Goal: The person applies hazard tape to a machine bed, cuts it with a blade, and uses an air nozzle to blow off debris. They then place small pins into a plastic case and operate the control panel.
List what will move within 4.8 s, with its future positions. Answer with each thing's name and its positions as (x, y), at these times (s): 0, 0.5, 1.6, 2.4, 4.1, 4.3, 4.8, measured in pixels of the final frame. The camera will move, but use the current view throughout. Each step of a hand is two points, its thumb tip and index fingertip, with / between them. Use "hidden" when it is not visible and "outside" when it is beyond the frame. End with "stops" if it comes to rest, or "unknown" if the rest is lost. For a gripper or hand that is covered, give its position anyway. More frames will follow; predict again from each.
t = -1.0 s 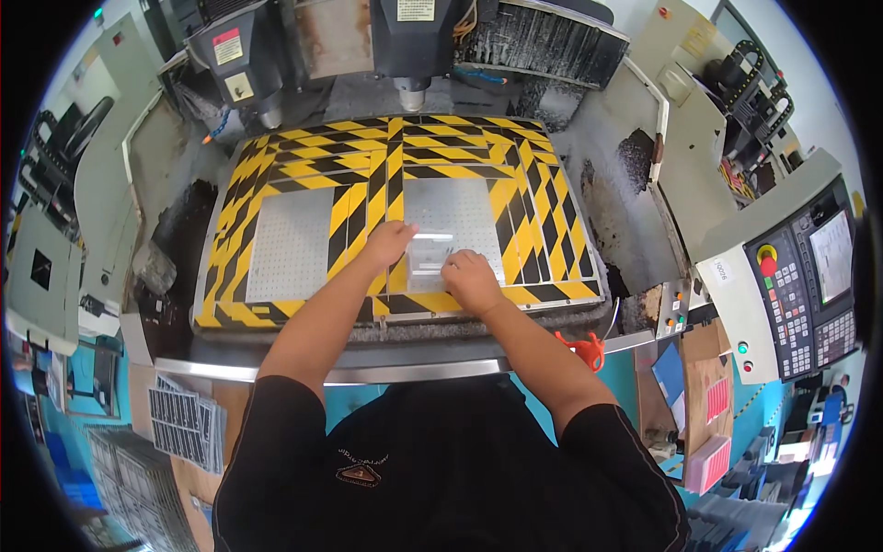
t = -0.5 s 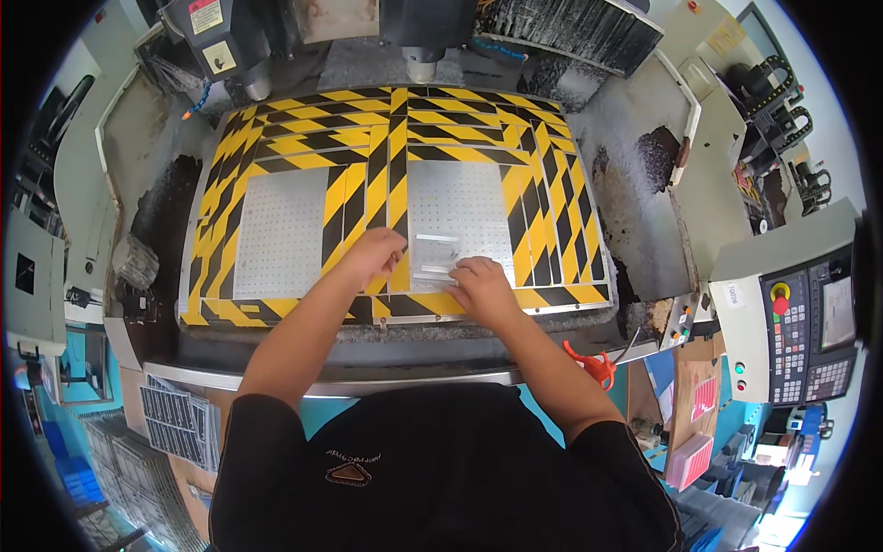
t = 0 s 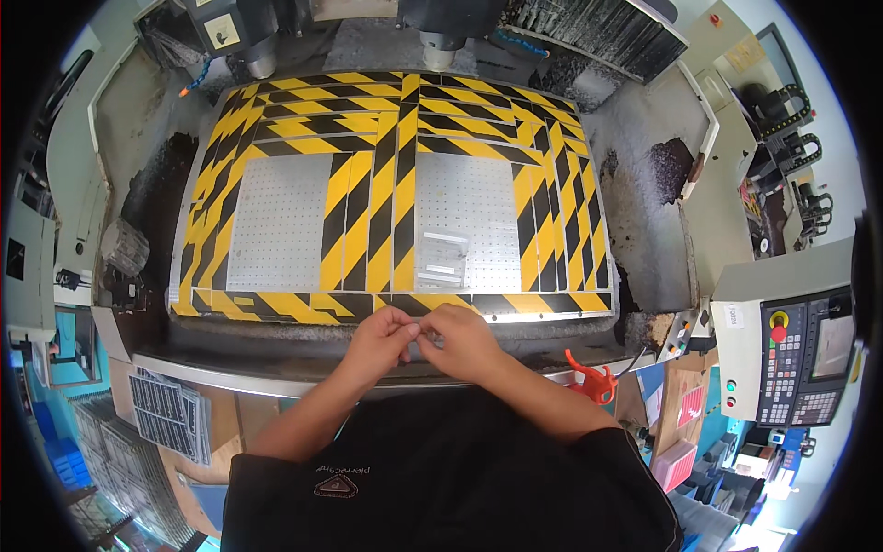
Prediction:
small metal pins: (415, 324) (411, 328) (391, 320) (394, 314) (394, 345) stops
left hand: (415, 324)/(411, 322) (394, 317)/(394, 313) (399, 325)/(400, 315) (383, 301)/(393, 296) (386, 349)/(394, 342) (387, 338)/(395, 334) (389, 340)/(396, 336)
right hand: (422, 337)/(427, 329) (428, 338)/(434, 334) (430, 246)/(430, 242) (397, 329)/(400, 320) (409, 350)/(403, 344) (410, 345)/(405, 339) (413, 345)/(397, 328)

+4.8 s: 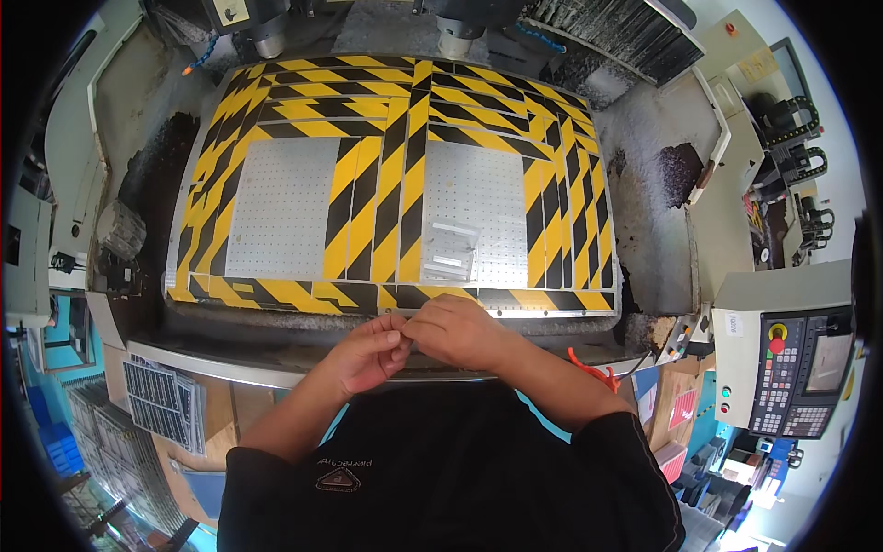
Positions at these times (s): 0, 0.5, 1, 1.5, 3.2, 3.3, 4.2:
clear plastic case: (450, 253) (450, 253) (450, 253) (448, 250) hidden hidden (597, 485)
small metal pins: (402, 333) (387, 343) (383, 343) (384, 314) hidden hidden hidden
CNC control panel: (788, 363) (788, 363) (788, 363) (788, 363) (816, 423) (820, 415) (799, 393)
left hand: (395, 333)/(402, 329) (379, 346)/(383, 336) (381, 331)/(384, 332) (378, 307)/(384, 307) (455, 377)/(443, 342) (426, 359)/(408, 342) (550, 464)/(543, 456)
right hand: (420, 339)/(404, 322) (457, 244)/(452, 232) (444, 239)/(442, 231) (466, 260)/(475, 215) unknown

